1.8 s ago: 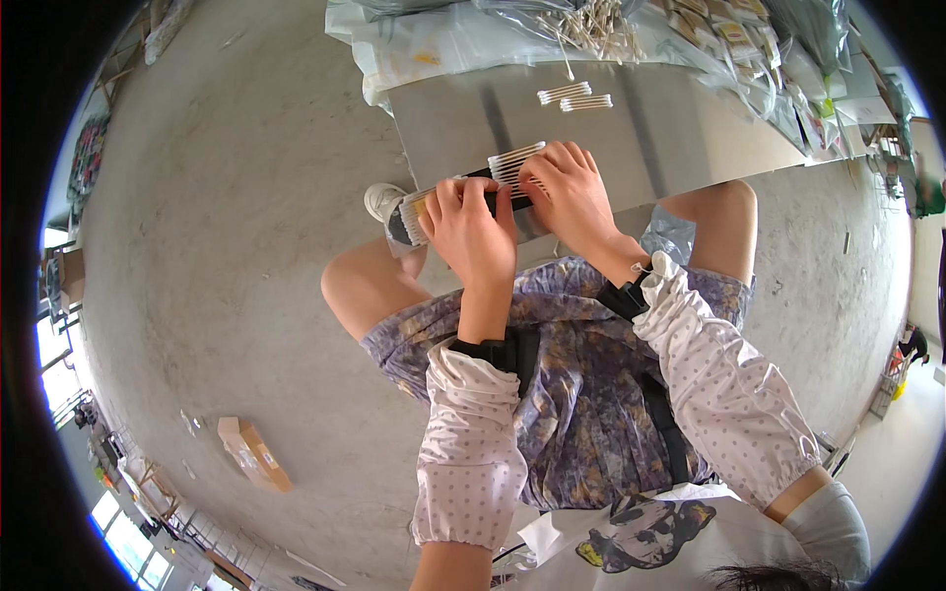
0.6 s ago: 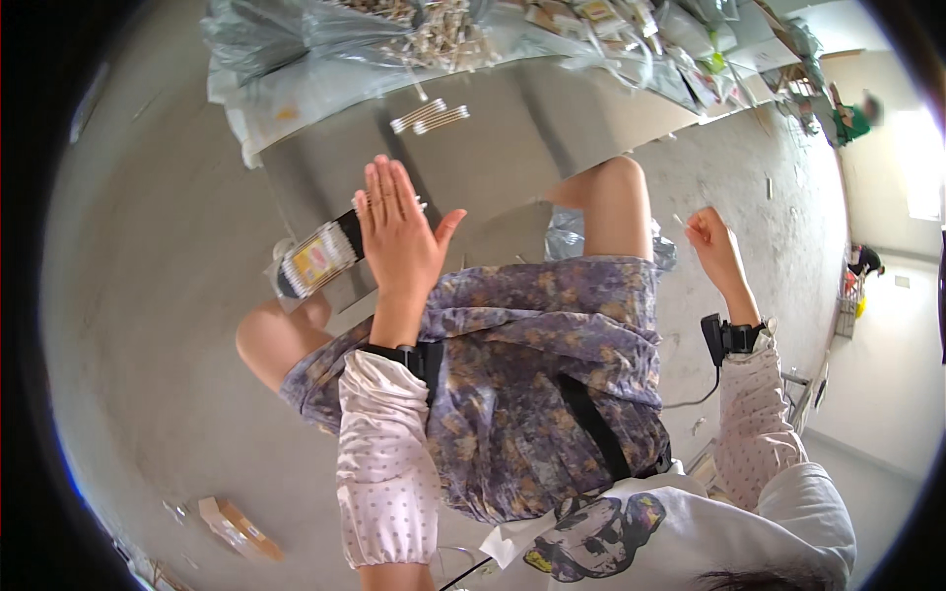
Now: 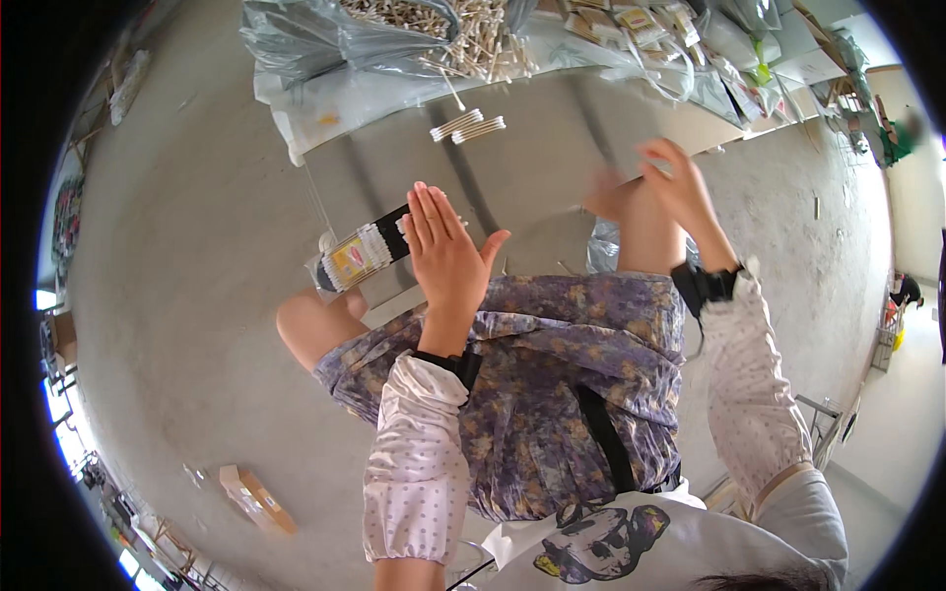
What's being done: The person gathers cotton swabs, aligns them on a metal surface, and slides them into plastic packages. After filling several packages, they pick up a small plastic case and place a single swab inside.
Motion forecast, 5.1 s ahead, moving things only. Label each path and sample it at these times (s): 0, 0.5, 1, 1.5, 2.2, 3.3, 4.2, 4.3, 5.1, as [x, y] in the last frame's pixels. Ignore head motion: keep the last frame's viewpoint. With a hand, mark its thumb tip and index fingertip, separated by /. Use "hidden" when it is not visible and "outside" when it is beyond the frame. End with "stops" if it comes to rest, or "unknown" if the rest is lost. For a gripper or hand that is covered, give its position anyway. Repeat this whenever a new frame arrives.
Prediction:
row of cotton swabs: hidden hidden [447, 203] [438, 211] [448, 205] [450, 209] [434, 218] stops
single cotton swab: hidden [490, 132] [450, 163] hidden hidden hidden hidden hidden hidden
left hand: [506, 230]/[433, 190] [523, 231]/[447, 190] [467, 208]/[416, 176] [381, 218]/[371, 190] [421, 207]/[389, 179] [428, 223]/[394, 190] [390, 251]/[380, 223] [393, 255]/[386, 228] [403, 249]/[408, 235]
right hand: [645, 168]/[642, 152] [514, 140]/[506, 135] [479, 166]/[471, 163] [473, 179]/[451, 174] [498, 146]/[474, 139] [496, 149]/[473, 143] [438, 168]/[437, 138] [437, 171]/[434, 139] [444, 184]/[425, 149]

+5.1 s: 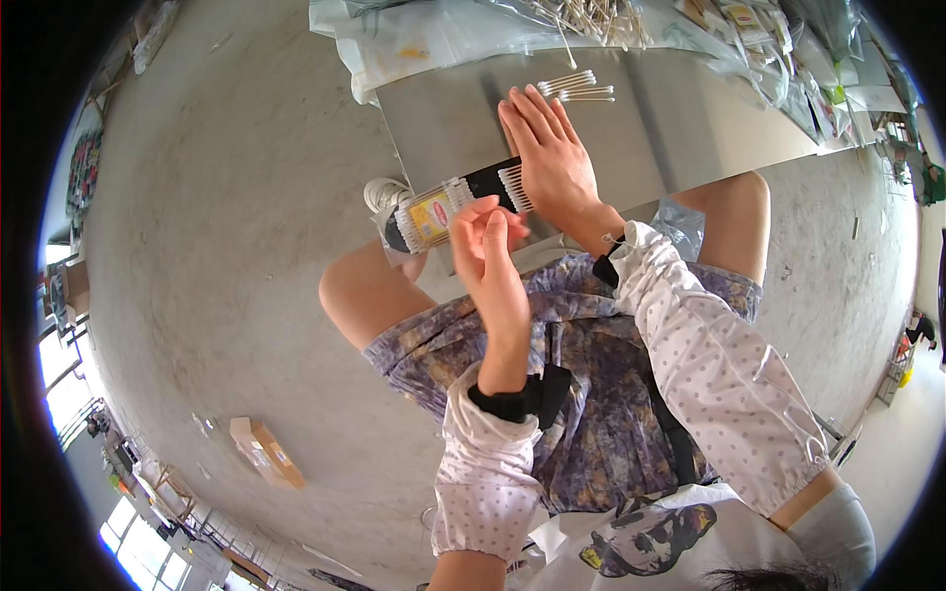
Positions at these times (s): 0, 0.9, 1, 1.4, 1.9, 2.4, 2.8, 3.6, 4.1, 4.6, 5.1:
clear plastic swab package with yellow label: [432, 216] [446, 214] [447, 214] [444, 213] [449, 212] [445, 213] [422, 226] [561, 180] [556, 181] [552, 175] [563, 198]
row of cotton swabs: [516, 188] [486, 196] [485, 198] hidden hidden hidden hidden hidden hidden hidden hidden
left hand: [484, 216]/[490, 200] [398, 182]/[418, 202] [398, 182]/[418, 200] [399, 178]/[419, 199] [444, 247]/[417, 173] [453, 225]/[447, 188] [439, 189]/[423, 187] [550, 173]/[541, 159] [552, 167]/[549, 164] [538, 172]/[545, 163] [545, 197]/[546, 179]
right hand: [527, 146]/[509, 105] [492, 147]/[473, 108] [489, 149]/[470, 110] [447, 157]/[435, 127] [528, 131]/[493, 122] [484, 164]/[461, 148] [617, 235]/[587, 218] [596, 154]/[554, 153] [573, 160]/[550, 153] [569, 165]/[551, 158] [584, 185]/[558, 189]

